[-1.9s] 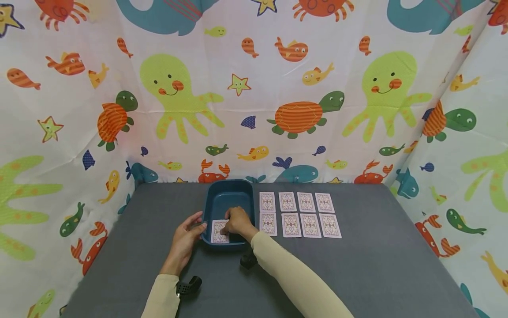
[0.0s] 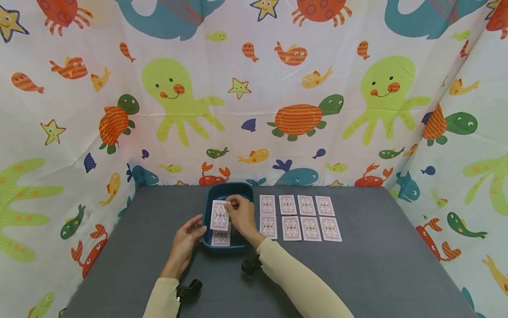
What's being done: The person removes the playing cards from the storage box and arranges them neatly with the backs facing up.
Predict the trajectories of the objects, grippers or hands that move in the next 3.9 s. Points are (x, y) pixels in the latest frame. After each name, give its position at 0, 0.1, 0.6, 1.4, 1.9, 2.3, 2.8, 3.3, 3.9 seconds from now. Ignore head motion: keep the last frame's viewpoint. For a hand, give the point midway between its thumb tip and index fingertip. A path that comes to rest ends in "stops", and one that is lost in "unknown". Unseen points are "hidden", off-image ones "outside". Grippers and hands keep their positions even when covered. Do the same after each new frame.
pink-backed playing card: (220, 216) (220, 215) (228, 213) (252, 223) (263, 232) (272, 243) (270, 255) stops
right hand: (229, 201) (229, 200) (239, 199) (260, 208) (271, 217) (278, 227) (277, 239) stops

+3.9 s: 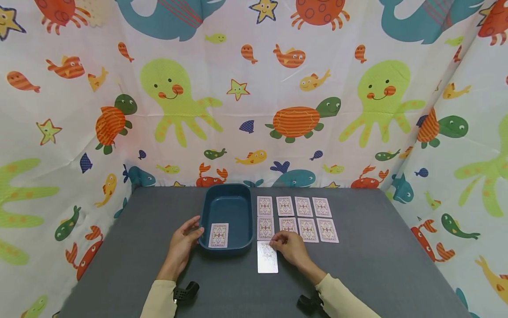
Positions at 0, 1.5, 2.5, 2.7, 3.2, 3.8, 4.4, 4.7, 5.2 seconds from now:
right hand: (274, 242) (270, 222) (229, 213) (225, 214) (224, 219) (223, 222) (224, 227) (224, 229) (224, 232)

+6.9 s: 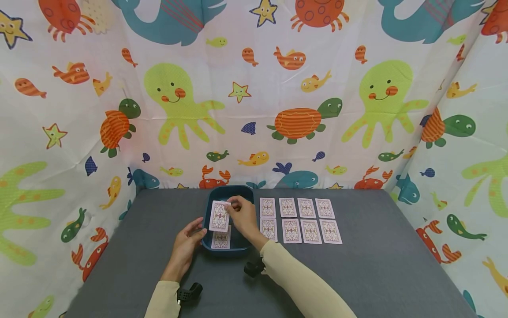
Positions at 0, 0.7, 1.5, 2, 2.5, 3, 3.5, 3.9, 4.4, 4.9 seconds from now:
pink-backed playing card: (220, 216) (238, 223) (257, 233) (270, 241) (282, 250) (291, 256) stops
right hand: (229, 203) (246, 209) (265, 217) (276, 226) (288, 233) (297, 241) (299, 243) (299, 244) (301, 240) (301, 229)

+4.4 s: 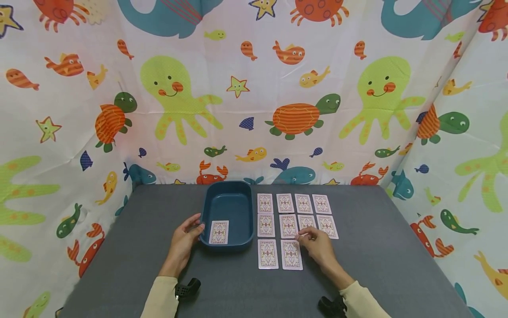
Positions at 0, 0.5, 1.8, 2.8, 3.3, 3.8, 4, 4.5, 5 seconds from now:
right hand: (299, 235) (299, 225) (259, 204) (228, 209) (223, 210) (223, 216) (223, 219) (224, 223) (225, 227)

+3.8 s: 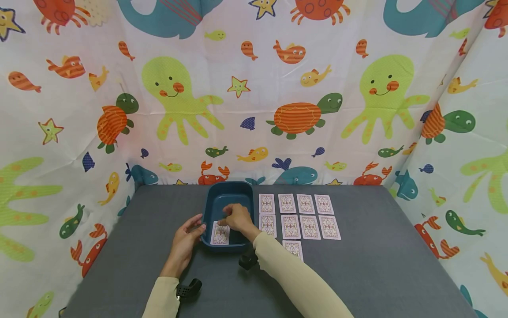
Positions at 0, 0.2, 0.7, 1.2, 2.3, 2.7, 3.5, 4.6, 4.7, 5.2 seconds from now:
pink-backed playing card: (220, 233) (220, 233) (220, 233) (220, 233) (221, 233) (220, 233) (221, 234) (224, 227) (223, 226) (223, 220)
right hand: (224, 216) (224, 219) (225, 223) (226, 228) (226, 227) (226, 229) (223, 230) (224, 213) (225, 212) (226, 205)

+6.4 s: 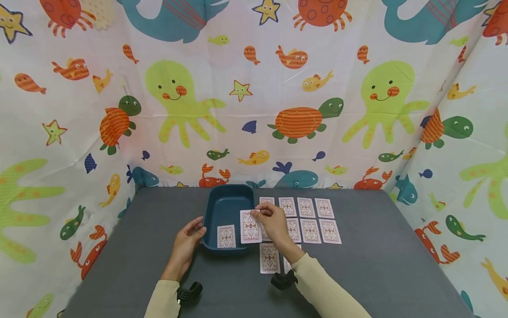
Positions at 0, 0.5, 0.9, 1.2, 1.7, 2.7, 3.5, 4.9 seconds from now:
pink-backed playing card: (251, 226) (269, 232) (283, 237) (297, 238) (312, 250) (316, 258) stops
right hand: (255, 210) (273, 215) (288, 220) (302, 222) (315, 232) (319, 241) (321, 227) (252, 211)

